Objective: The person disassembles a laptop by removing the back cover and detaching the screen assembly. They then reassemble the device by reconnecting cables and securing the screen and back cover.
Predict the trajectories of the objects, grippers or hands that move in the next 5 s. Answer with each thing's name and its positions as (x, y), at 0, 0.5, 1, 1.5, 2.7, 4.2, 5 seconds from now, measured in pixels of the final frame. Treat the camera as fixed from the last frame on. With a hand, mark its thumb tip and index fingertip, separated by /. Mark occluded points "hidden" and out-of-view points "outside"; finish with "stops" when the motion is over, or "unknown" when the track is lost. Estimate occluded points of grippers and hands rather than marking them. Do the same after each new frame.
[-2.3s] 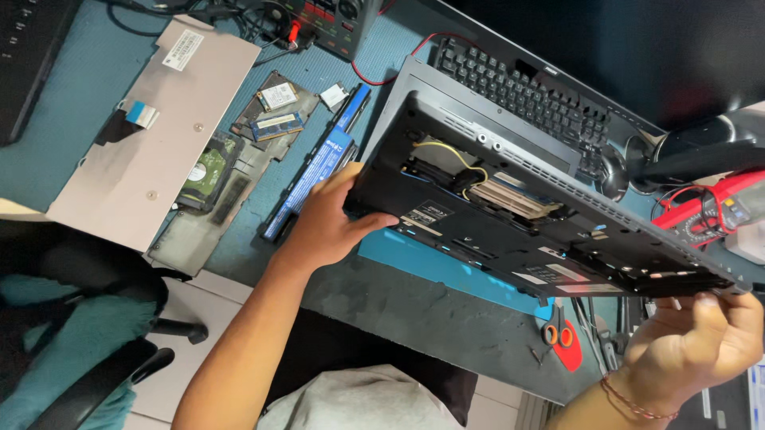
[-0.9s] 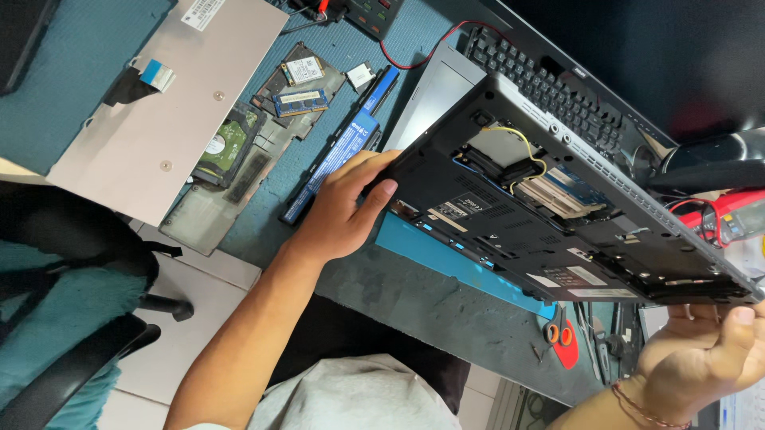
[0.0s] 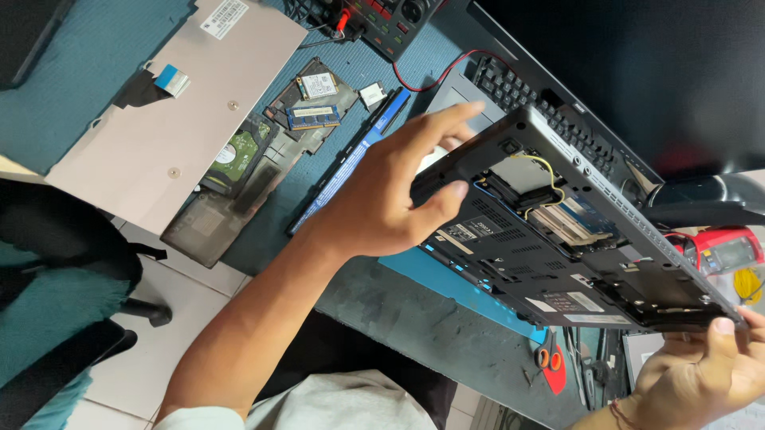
black laptop with open underside: (568, 233) (583, 208) (554, 199) (557, 189) (535, 184) (551, 178) (570, 197)
left hand: (458, 193)/(477, 123) (506, 163)/(546, 110) (497, 160)/(548, 102) (509, 152)/(549, 100) (501, 161)/(504, 123) (509, 150)/(515, 109) (520, 155)/(524, 113)
right hand: (724, 328)/(745, 315) (573, 227)/(623, 205) (538, 197)/(529, 192) (536, 179)/(530, 186) (529, 174)/(543, 176) (534, 156)/(553, 131) (538, 161)/(551, 140)

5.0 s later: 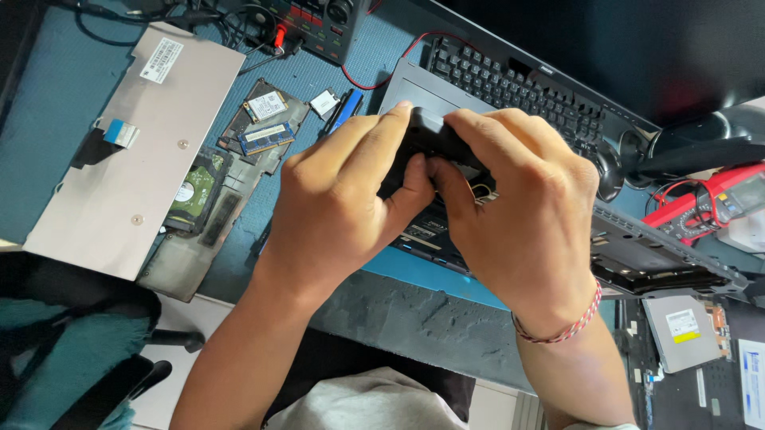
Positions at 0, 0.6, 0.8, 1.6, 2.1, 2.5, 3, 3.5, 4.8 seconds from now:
black laptop with open underside: (478, 191) (475, 183) (476, 185) (474, 175) (472, 178) (478, 181) (474, 183) (471, 191) (476, 190)
tiny black plastic fragment: hidden hidden hidden hidden hidden hidden (373, 136) (390, 144) (411, 147)
left hand: (416, 157)/(407, 114) (390, 153)/(406, 113) (417, 164)/(405, 152) (419, 166)/(415, 153) (425, 172)/(414, 158) (419, 163)/(417, 155) (373, 149)/(363, 154) (390, 156)/(388, 141) (402, 152)/(399, 161)

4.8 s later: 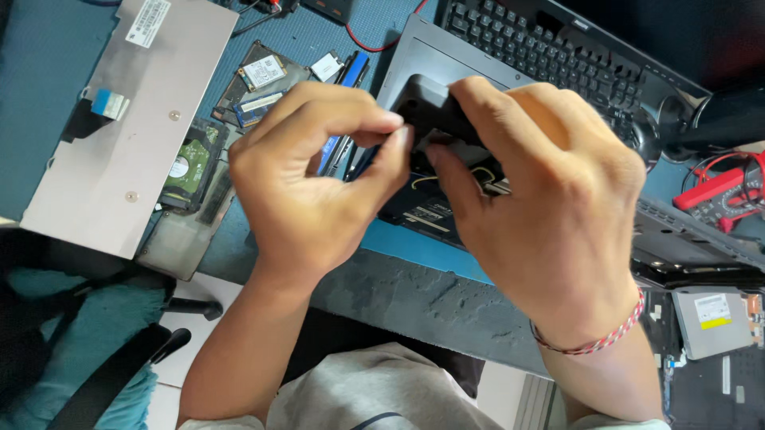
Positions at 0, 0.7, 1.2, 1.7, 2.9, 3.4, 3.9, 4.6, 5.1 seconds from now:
black laptop with open underside: (484, 173) (508, 166) (717, 206) (740, 231) hidden hidden hidden (535, 210) (552, 215)
tiny black plastic fragment: (408, 123) (411, 218) hidden hidden hidden (598, 178) (597, 178) (597, 178) hidden
left hand: (397, 130)/(392, 141) (408, 233)/(407, 219) (418, 309)/(426, 298) (437, 265)/(432, 263) unknown
right hand: (443, 139)/(460, 101) (520, 168)/(529, 107) (598, 142)/(598, 120) (666, 197)/(652, 174) (611, 314)/(608, 308) (597, 192)/(597, 186) (677, 203)/(677, 190) (694, 304)/(685, 275) (618, 263)/(681, 215)

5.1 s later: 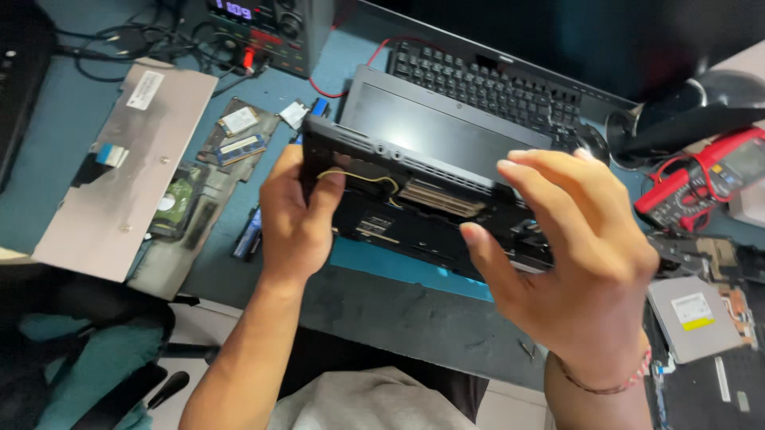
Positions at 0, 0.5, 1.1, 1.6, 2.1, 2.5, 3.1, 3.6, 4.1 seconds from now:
black laptop with open underside: (454, 203) (437, 201) (399, 190) (394, 189) (399, 181) (401, 181) (405, 176) (400, 175) (387, 172)
left hand: (336, 179)/(339, 170) (342, 184)/(340, 179) (335, 175)/(334, 159) (331, 202)/(301, 142) (325, 196)/(300, 147) (325, 196)/(320, 184) (332, 212)/(305, 192) (343, 202)/(298, 159) (287, 149)/(297, 133)
right hand: (477, 225)/(511, 180) (418, 189)/(433, 178) (356, 168)/(382, 149) (364, 172)/(390, 144) (375, 167)/(398, 140) (383, 177)/(393, 143) (388, 176)/(395, 154) (369, 165)/(399, 154) (375, 168)/(404, 146)

